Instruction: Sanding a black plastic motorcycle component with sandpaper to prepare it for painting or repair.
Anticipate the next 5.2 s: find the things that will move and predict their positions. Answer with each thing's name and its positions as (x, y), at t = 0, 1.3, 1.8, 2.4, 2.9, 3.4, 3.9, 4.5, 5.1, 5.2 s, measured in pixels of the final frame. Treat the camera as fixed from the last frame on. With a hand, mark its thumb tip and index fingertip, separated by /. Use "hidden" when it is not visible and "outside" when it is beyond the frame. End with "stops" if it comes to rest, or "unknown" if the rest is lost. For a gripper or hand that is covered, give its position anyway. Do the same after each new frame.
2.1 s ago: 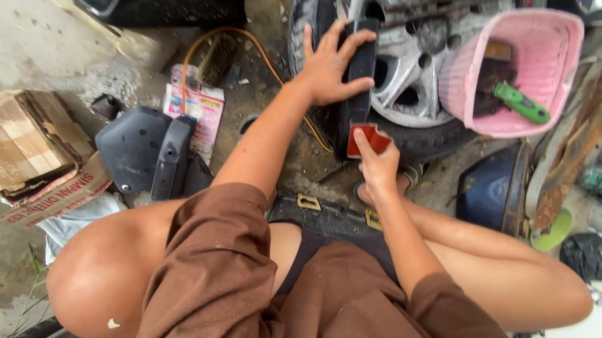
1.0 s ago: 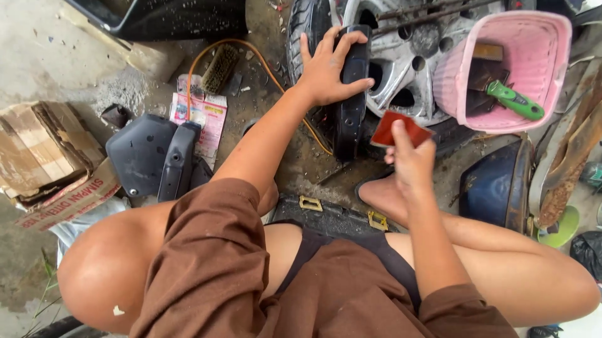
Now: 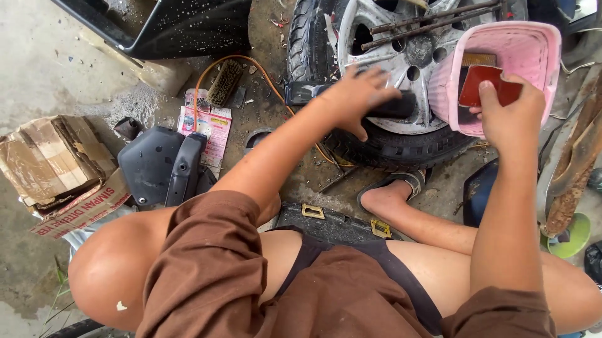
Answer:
long black plastic motorcycle part: (350, 100) (385, 126) (384, 121) stops
red folded sandpaper: (487, 87) (376, 130) (384, 115) (383, 114) (390, 111) (392, 112) (390, 112) (377, 123) (375, 125) (382, 116)
left hand: (363, 143)/(401, 92) (355, 138)/(368, 105) (356, 132)/(368, 102) stops
right hand: (486, 85)/(495, 79) (371, 119)/(380, 130) (377, 108)/(390, 113) (382, 101)/(390, 111) (386, 101)/(395, 108) (389, 100)/(397, 107) (386, 101)/(396, 108) (376, 111)/(384, 119) (377, 109)/(384, 125) (381, 104)/(389, 118)

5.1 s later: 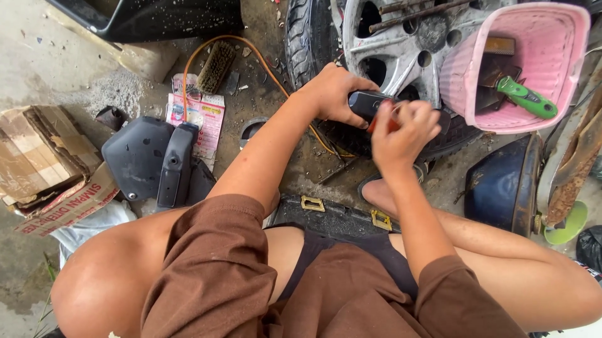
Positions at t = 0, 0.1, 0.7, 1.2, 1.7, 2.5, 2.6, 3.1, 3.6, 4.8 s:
red folded sandpaper: (387, 119) (394, 110) (385, 114) (389, 108) (388, 107) (391, 105) (380, 111) (370, 110) (387, 104) (358, 145)
right hand: (389, 102)/(396, 120) (393, 96)/(401, 111) (389, 100)/(397, 119) (391, 94)/(399, 113) (390, 94)/(397, 109) (394, 93)/(402, 108) (381, 98)/(386, 114) (371, 97)/(383, 110) (385, 92)/(393, 106) (357, 153)/(377, 99)

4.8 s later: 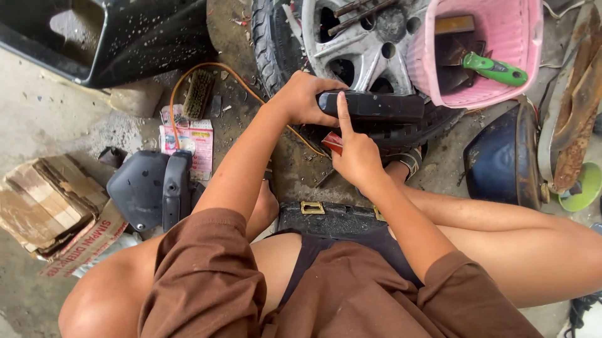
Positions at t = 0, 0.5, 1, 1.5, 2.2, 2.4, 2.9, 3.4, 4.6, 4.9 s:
long black plastic motorcycle part: (371, 106) (370, 107) (371, 107) (370, 107) (370, 105) (370, 104) (371, 103) (371, 100) (374, 24) (383, 36)
red folded sandpaper: (333, 143) (371, 140) (358, 145) (359, 137) (393, 138) (396, 142) (382, 144) (392, 140) (446, 85) (489, 38)
left hand: (341, 123)/(347, 87) (341, 125)/(347, 88) (342, 125)/(348, 87) (341, 125)/(346, 88) (341, 124)/(346, 87) (341, 122)/(344, 89) (341, 120)/(340, 91) (344, 117)/(343, 87) (331, 60)/(326, 50) (343, 72)/(341, 47)
right hand: (335, 151)/(341, 96) (366, 147)/(386, 94) (346, 151)/(371, 95) (347, 142)/(366, 90) (383, 139)/(428, 101) (387, 144)/(433, 110) (371, 145)/(414, 102) (384, 141)/(389, 111) (439, 77)/(437, 69) (485, 44)/(478, 31)

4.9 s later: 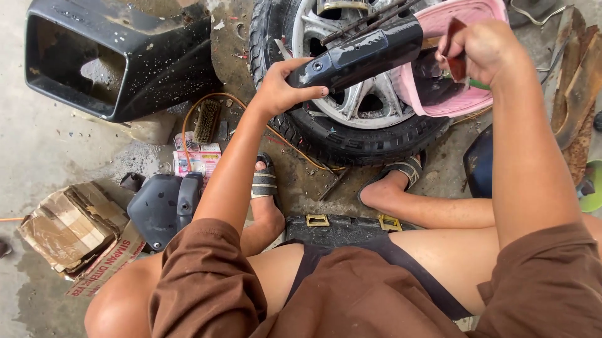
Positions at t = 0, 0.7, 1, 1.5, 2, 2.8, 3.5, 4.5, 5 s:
long black plastic motorcycle part: (357, 58) (355, 61) (361, 54) (364, 56) (361, 58) (338, 46) (346, 47) (356, 55) (357, 66)
red folded sandpaper: (455, 52) (368, 59) (438, 80) (430, 91) (381, 48) (450, 68) (431, 80) (436, 41) (393, 46)
left hand: (325, 91)/(323, 70) (330, 91)/(325, 55) (331, 89)/(326, 56) (332, 97)/(326, 67) (342, 98)/(336, 53) (314, 51)/(323, 36) (326, 87)/(314, 42) (334, 87)/(328, 57) (341, 91)/(334, 61)
right hand: (453, 57)/(445, 46) (379, 59)/(353, 51) (458, 78)/(440, 79) (425, 80)/(423, 67) (401, 47)/(376, 44) (465, 73)/(448, 69) (430, 81)/(430, 73) (450, 41)/(435, 13) (390, 20)/(418, 27)

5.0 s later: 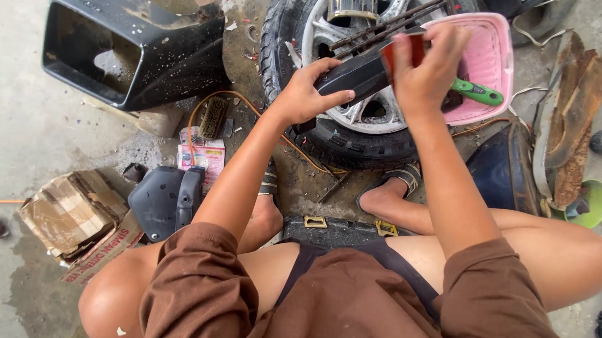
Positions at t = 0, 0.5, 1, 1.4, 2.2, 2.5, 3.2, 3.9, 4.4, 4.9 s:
long black plastic motorcycle part: (367, 73) (293, 146) (280, 170) (283, 156) (284, 147) (283, 155) (284, 151) stops
red folded sandpaper: (403, 56) (299, 117) hidden hidden hidden hidden hidden hidden hidden hidden
left hand: (350, 96)/(344, 68) (300, 161)/(285, 143) (290, 181)/(271, 159) (283, 176)/(270, 160) (263, 160)/(269, 159) (264, 160)/(269, 158) (261, 160)/(270, 158) (266, 158)/(268, 157) (258, 159)/(272, 163) (264, 158)/(273, 159)
right hand: (401, 31)/(427, 40) (294, 102)/(285, 96) (268, 156)/(247, 135) (282, 106)/(268, 80) (285, 97)/(277, 78) (282, 110)/(255, 91) (282, 102)/(269, 77) (283, 95)/(274, 72) stops

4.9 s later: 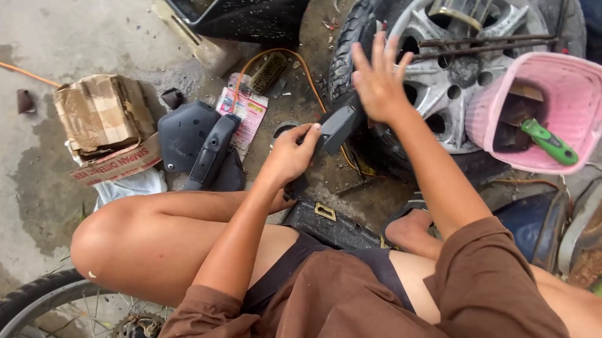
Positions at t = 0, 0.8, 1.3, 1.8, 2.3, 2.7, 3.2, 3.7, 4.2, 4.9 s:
long black plastic motorcycle part: (337, 125) (334, 128) (338, 129) (332, 130) (334, 129) (337, 126) (330, 126) (344, 123) (366, 114) (372, 115)
red folded sandpaper: hidden hidden hidden hidden hidden hidden hidden (385, 93) (557, 97) (499, 127)
left hand: (318, 125)/(321, 130) (317, 127)/(320, 130) (321, 130)/(316, 128) (314, 127)/(320, 131) (317, 128)/(324, 134) (314, 129)/(321, 142) (307, 123)/(317, 146) (326, 138)/(321, 129) (341, 134)/(340, 119) (346, 134)/(344, 119)
right hand: (355, 71)/(354, 42) (351, 77)/(347, 48) (350, 79)/(348, 48) (340, 63)/(339, 34) (349, 65)/(348, 36) (357, 71)/(358, 44) (356, 67)/(359, 41) (392, 43)/(392, 67) (546, 107)/(553, 92) (481, 128)/(479, 109)

